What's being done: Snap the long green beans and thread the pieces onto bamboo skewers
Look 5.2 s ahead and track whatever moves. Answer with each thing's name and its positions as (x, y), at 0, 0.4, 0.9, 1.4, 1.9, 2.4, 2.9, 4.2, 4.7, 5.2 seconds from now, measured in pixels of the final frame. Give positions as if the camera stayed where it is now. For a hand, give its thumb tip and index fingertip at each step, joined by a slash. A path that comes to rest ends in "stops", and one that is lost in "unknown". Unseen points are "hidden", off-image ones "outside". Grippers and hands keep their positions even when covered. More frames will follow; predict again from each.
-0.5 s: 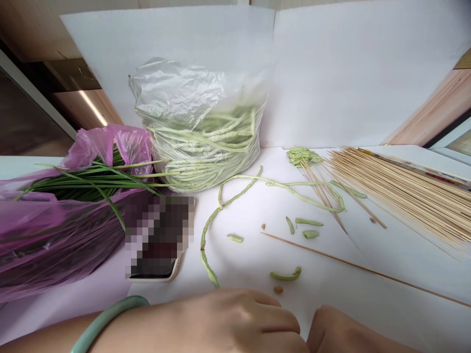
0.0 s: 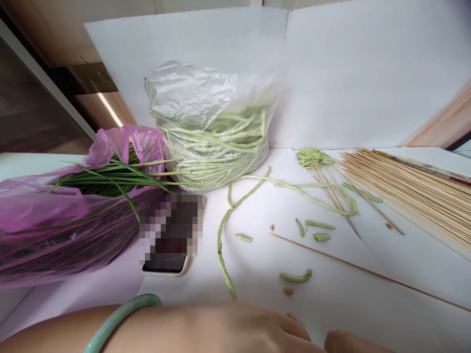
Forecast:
long green bean: hidden (213, 248) (209, 244) (215, 241) (220, 238) (220, 240) (220, 240) hidden hidden (223, 243)

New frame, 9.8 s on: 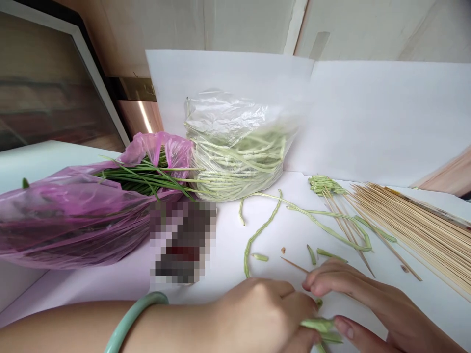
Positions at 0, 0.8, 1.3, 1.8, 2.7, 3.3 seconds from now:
long green bean: (249, 247) (252, 242) (251, 245) (250, 241) stops
left hand: (319, 349)/(319, 326) (299, 300)/(302, 309) (304, 307)/(303, 313) unknown
right hand: (341, 327)/(320, 287) (322, 302)/(324, 298) (319, 307)/(315, 314) (342, 321)/(325, 331) (326, 316)/(309, 314) (318, 320)/(325, 352)

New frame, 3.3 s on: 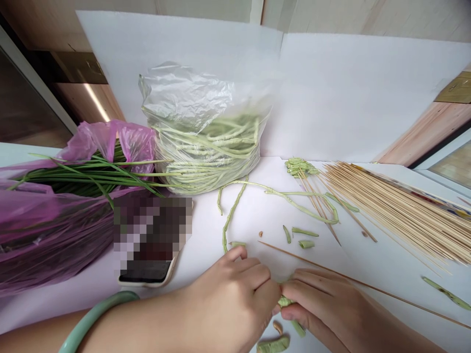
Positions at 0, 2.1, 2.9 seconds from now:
left hand: (268, 301)/(260, 310) outside/(265, 314) (269, 296)/(270, 292)

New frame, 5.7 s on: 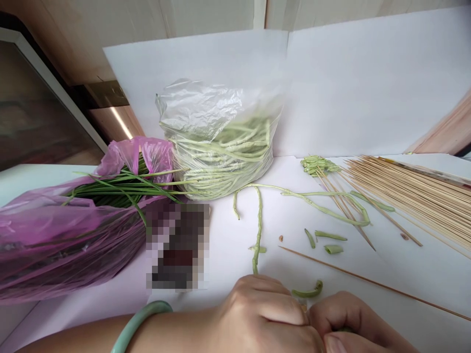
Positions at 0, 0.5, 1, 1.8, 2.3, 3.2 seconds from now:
long green bean: (259, 235) (255, 235) (249, 244) (246, 239) (247, 237) (250, 240)
left hand: outside outside outside (337, 345)/(298, 329) outside/(308, 339) (316, 327)/(310, 327)

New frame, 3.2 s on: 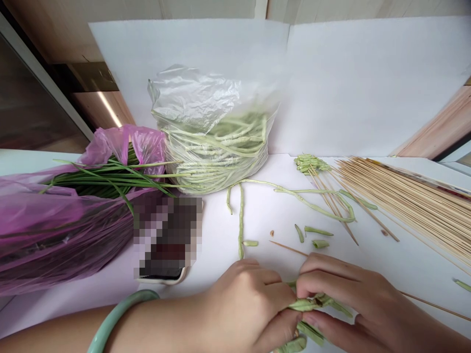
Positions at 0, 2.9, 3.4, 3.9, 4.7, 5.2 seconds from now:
small green bean scrap: (321, 299) hidden hidden hidden outside outside
left hand: (301, 315)/(295, 315) outside (299, 311)/(305, 327) (304, 308)/(302, 315) (302, 309)/(304, 311) (310, 320)/(292, 314)

